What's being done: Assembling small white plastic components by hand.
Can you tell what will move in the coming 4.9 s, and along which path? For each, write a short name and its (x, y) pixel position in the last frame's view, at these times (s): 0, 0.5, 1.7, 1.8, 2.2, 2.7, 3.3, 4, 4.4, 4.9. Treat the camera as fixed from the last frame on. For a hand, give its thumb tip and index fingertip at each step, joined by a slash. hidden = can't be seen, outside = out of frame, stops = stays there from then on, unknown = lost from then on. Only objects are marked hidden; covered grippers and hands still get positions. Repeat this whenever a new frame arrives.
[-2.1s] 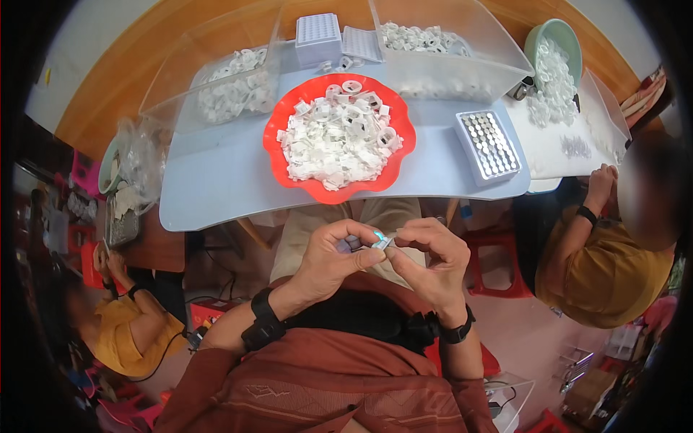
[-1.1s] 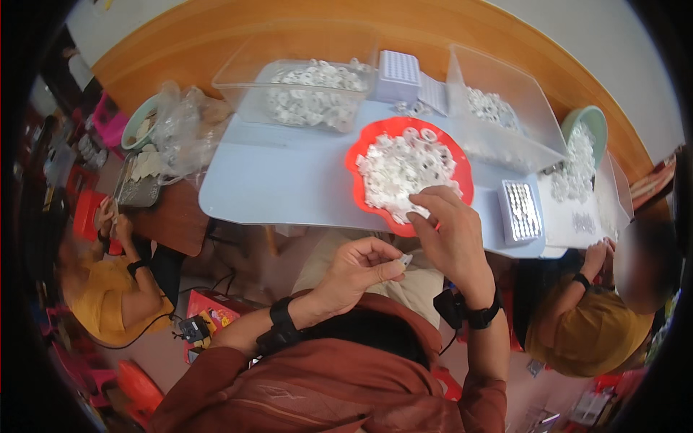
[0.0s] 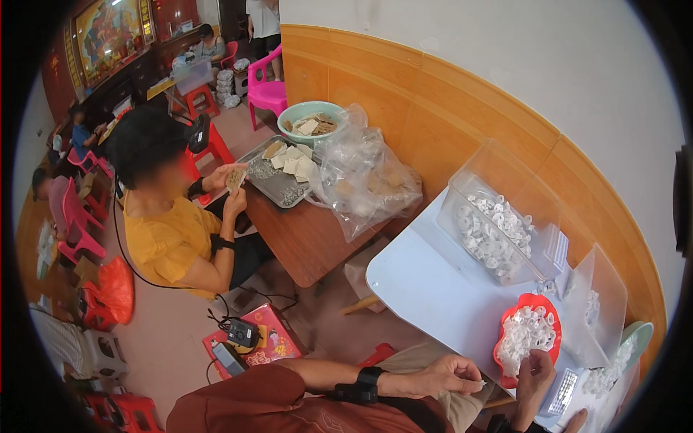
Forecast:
round white plastic housing: (482, 383) (486, 387) (497, 389) (497, 389) (498, 386) (498, 389) (501, 393) (502, 398) stops
left hand: (477, 387)/(479, 383) (481, 391)/(482, 387) (490, 392)/(491, 388) (491, 393)/(492, 389) (494, 382)/(497, 379) (492, 383)/(497, 381) (493, 391)/(498, 387) (494, 394)/(500, 391) stops
right hand: (526, 362)/(528, 357) (528, 374)/(533, 367) (540, 376)/(542, 370) (538, 376)/(540, 370) (530, 386)/(534, 382) (502, 398)/(511, 390) (504, 400)/(512, 393) (507, 404)/(515, 398) stops

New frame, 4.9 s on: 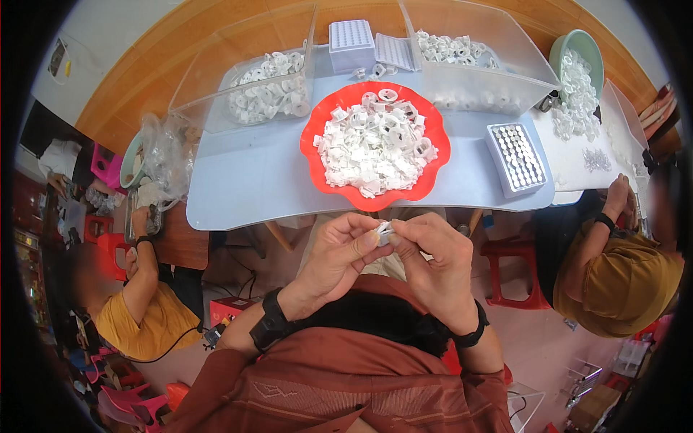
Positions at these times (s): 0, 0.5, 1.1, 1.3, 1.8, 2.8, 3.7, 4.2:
round white plastic housing: (383, 232) (392, 240) (397, 247) (399, 247) (388, 236) hidden hidden hidden
small white plastic cover: (387, 235) (393, 242) (397, 248) (398, 249) (386, 237) hidden hidden hidden
round white plastic housing: hidden hidden hidden hidden hidden hidden (407, 137) (394, 156)
left hand: (371, 235)/(379, 225) (377, 242)/(387, 233) (383, 247)/(395, 236) (384, 247)/(397, 236) (376, 244)/(383, 230) (314, 144)/(313, 129) (336, 183)/(331, 172) (343, 188)/(339, 166)
right hand: (397, 239)/(397, 224) (401, 243)/(403, 229) (406, 248)/(404, 238) (408, 246)/(406, 236) (419, 237)/(419, 222) (444, 211)/(444, 202) (407, 145)/(406, 132) (397, 165)/(399, 146)

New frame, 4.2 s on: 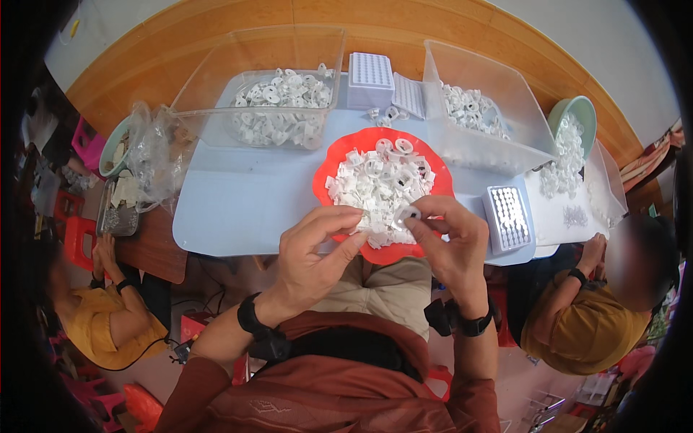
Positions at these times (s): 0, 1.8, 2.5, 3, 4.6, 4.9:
round white plastic housing: (409, 214) (394, 271) (403, 272) (409, 276) stops
left hand: (357, 239)/(357, 218) (378, 266)/(386, 259) (391, 271)/(404, 261) (396, 277)/(407, 265) (397, 279)/(406, 263) (403, 285)/(408, 265)
right hand: (411, 223)/(417, 206) (405, 272)/(403, 249) (416, 268)/(415, 253) (512, 230)/(512, 221) (420, 286)/(425, 276) (419, 285)/(423, 276)

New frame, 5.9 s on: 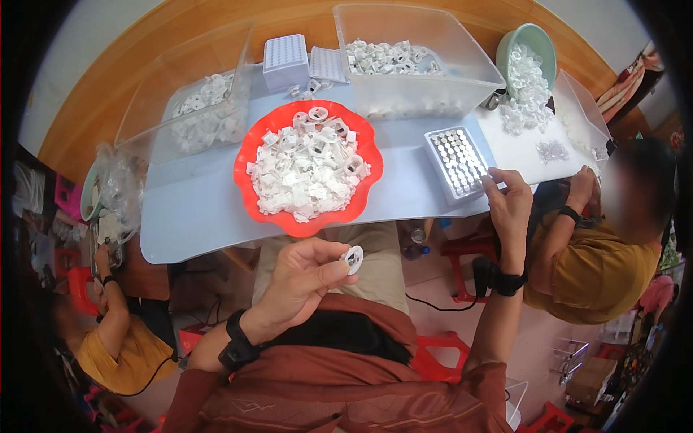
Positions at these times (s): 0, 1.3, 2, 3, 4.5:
round white plastic housing: (353, 260) (358, 255) (330, 259) (329, 277) (342, 273)
silver button cell battery: (484, 179) (417, 230) (381, 250) (349, 271) (352, 271)
left hand: (338, 266)/(347, 249) (345, 261)/(353, 244) (318, 267)/(324, 250) (316, 282)/(324, 270) (332, 280)/(338, 265)
right hand: (487, 180)/(490, 173) (426, 233)/(426, 226) (385, 253)/(381, 247) (355, 275)/(351, 271) (360, 280)/(360, 273)

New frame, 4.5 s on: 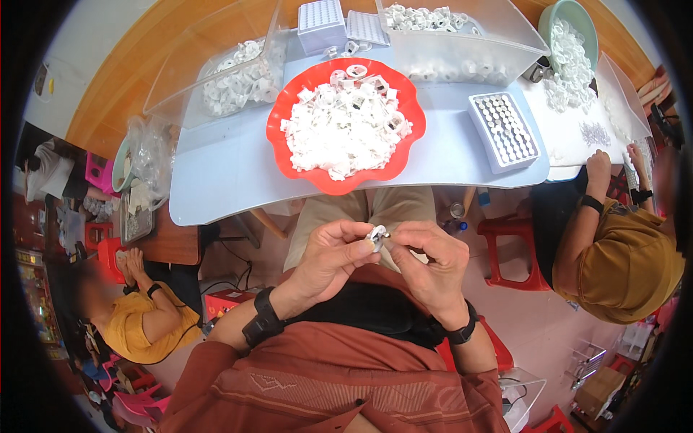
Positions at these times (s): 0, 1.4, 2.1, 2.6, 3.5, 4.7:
round white plastic housing: (377, 237) (382, 234) (385, 236) (386, 232) (392, 240) (394, 240)
left hand: (365, 245)/(373, 229) (375, 248)/(379, 231) (379, 249)/(384, 234) (378, 245)/(383, 230) (382, 247)/(392, 236) (384, 250)/(393, 237)

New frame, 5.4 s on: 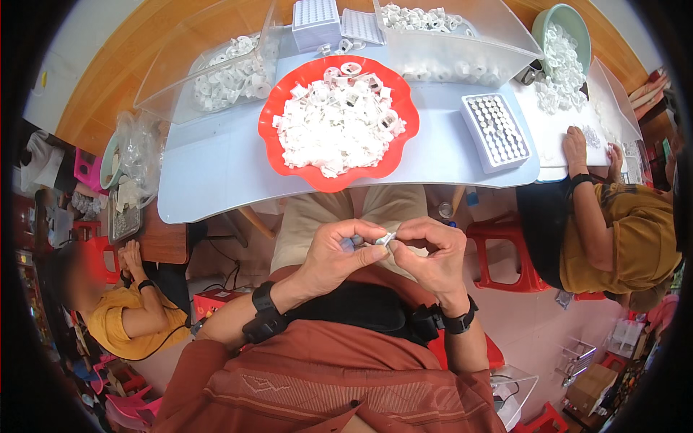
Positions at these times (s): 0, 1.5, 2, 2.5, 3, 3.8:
round white plastic housing: (386, 239) (361, 240) (348, 234) (335, 225) (335, 220) (343, 222)
small white plastic cover: hidden hidden hidden (344, 140) (359, 137) (381, 181)
left hand: (380, 250)/(386, 238) (351, 249)/(360, 235) (337, 243)/(347, 229) (321, 230)/(333, 215) (318, 222)/(331, 210) (326, 224)/(340, 211)
right hand: (393, 247)/(397, 238) (362, 160)/(351, 146) (344, 152)/(346, 154) (353, 147)/(351, 145) (357, 152)/(353, 135) (379, 187)/(368, 176)

